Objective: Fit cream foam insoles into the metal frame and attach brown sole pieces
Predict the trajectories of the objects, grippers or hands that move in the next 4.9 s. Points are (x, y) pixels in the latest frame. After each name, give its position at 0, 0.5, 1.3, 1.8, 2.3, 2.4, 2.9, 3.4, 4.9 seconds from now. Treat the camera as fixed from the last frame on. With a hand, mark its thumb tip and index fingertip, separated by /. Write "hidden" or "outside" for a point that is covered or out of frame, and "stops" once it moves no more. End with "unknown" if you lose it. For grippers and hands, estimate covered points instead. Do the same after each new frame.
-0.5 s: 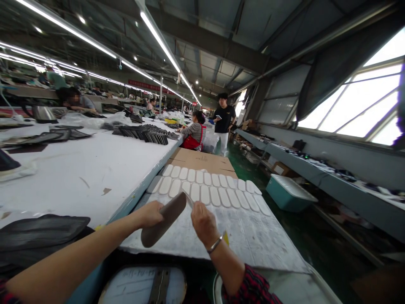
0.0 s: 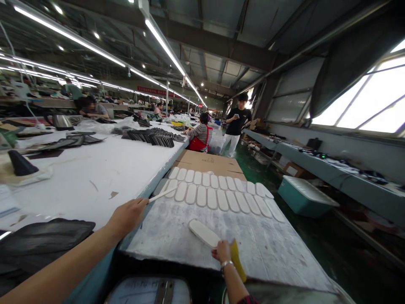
oval metal frame with hinge: (149, 292) (149, 292) (149, 292) (149, 292) (149, 298) (149, 299) (151, 300) outside outside
cream foam insole with brown backing: (159, 196) (156, 205) (153, 260) (168, 276) (219, 259) (207, 261) outside outside outside
cream foam insole with brown backing: (205, 234) (202, 240) (196, 245) stops
left hand: (143, 208)/(148, 206) (135, 216)/(146, 208) (137, 275)/(156, 260) outside/(79, 252) outside/(105, 292) outside/(111, 293) outside/(115, 298) outside/(122, 290) outside/(120, 288)
right hand: (215, 236)/(210, 236) (215, 245)/(212, 241) outside/(175, 239) outside/(199, 262) (246, 291)/(227, 271) (234, 295)/(218, 272) outside/(172, 287) outside/(164, 285) outside/(159, 288)

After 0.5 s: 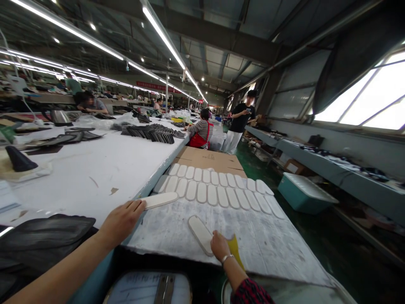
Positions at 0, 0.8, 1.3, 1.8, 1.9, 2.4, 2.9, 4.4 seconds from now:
oval metal frame with hinge: (149, 289) (149, 289) (149, 289) (150, 290) (150, 291) (152, 292) (149, 299) (149, 299)
cream foam insole with brown backing: (156, 201) (151, 259) (165, 277) (218, 256) (206, 259) (148, 303) (145, 297) (144, 298)
left hand: (135, 212)/(146, 204) (137, 270)/(155, 255) outside/(76, 249) (102, 300)/(107, 285) outside/(113, 286) (100, 302)/(117, 291) (119, 300)/(123, 282) (121, 300)/(122, 281)
right hand: (215, 239)/(212, 236) outside/(175, 236) outside/(199, 258) (246, 286)/(227, 266) (234, 290)/(217, 267) outside/(172, 281) outside/(165, 279) outside/(160, 282)

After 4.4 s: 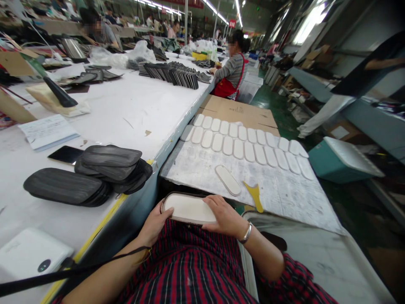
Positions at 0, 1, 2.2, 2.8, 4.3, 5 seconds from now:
oval metal frame with hinge: (190, 210) (186, 207) (185, 210) (190, 209) (188, 207) (198, 212)
left hand: (173, 207)/(170, 197) (204, 237)/(217, 215) (203, 240)/(216, 216) (170, 199)/(170, 192) (184, 197)/(185, 183) (203, 203)/(205, 201)
right hand: (204, 229)/(202, 202) (254, 196)/(245, 190) (224, 214)/(223, 219) (218, 213)/(222, 218) (225, 195)/(220, 201) unknown

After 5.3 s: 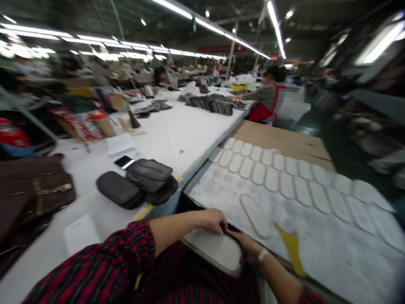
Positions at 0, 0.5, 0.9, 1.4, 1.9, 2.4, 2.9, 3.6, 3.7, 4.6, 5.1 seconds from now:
oval metal frame with hinge: (212, 249) (207, 243) (203, 241) (206, 240) stops
cream foam insole with brown backing: (212, 248) (207, 241) (204, 239) (206, 238) stops
left hand: (220, 235)/(227, 235) (222, 231)/(226, 234) (214, 228)/(215, 231) (202, 220)/(208, 220) (222, 232)/(228, 228) (223, 235)/(227, 231) (223, 235)/(224, 231) (222, 235)/(225, 229) (223, 235)/(225, 229) (223, 234)/(229, 234) (223, 234)/(231, 233)
right hand: (224, 229)/(221, 241) (223, 227)/(219, 236) (222, 230)/(214, 228) (216, 222)/(209, 224) (232, 238)/(229, 234) (233, 236)/(235, 236) (234, 232)/(236, 234) (236, 237)/(237, 238) (239, 237)/(239, 239) (235, 231)/(233, 233) (236, 240)/(239, 244)

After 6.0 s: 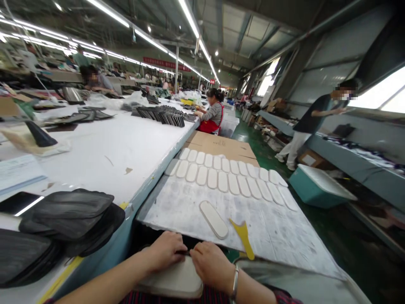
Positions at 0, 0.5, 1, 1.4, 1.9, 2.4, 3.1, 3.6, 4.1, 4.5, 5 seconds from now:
left hand: (184, 262)/(188, 255) (181, 256)/(184, 251) (162, 254)/(171, 248) (160, 255)/(168, 250) (150, 250)/(158, 246) (147, 252)/(156, 242) (146, 246)/(148, 251) (149, 250)/(155, 244) (148, 252)/(154, 251) (146, 254)/(152, 253) (137, 260)/(146, 243)
right hand: (193, 265)/(193, 261) (187, 286)/(190, 256) (188, 240)/(181, 249) (173, 247)/(167, 250) (163, 247)/(157, 252) (155, 245)/(156, 254) (153, 263)/(160, 258) (154, 264)/(154, 252) (153, 246)/(157, 261) (150, 248)/(150, 257) (151, 250)/(149, 252)

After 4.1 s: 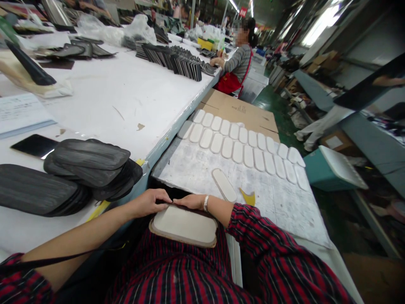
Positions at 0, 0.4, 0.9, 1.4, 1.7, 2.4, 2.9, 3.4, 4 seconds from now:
left hand: (168, 206)/(172, 205) (166, 207)/(171, 207) (159, 211)/(165, 198) (176, 253)/(180, 241) (185, 251)/(189, 238) (186, 245)/(187, 236) (182, 246)/(192, 242) (190, 250)/(196, 242) (189, 250)/(194, 241)
right hand: (171, 201)/(174, 212) (169, 203)/(168, 209) (170, 204)/(168, 205) (197, 263)/(201, 247) (210, 251)/(212, 249) (211, 249)/(210, 249) (208, 252)/(207, 245) (209, 252)/(203, 252) (204, 251)/(202, 240)

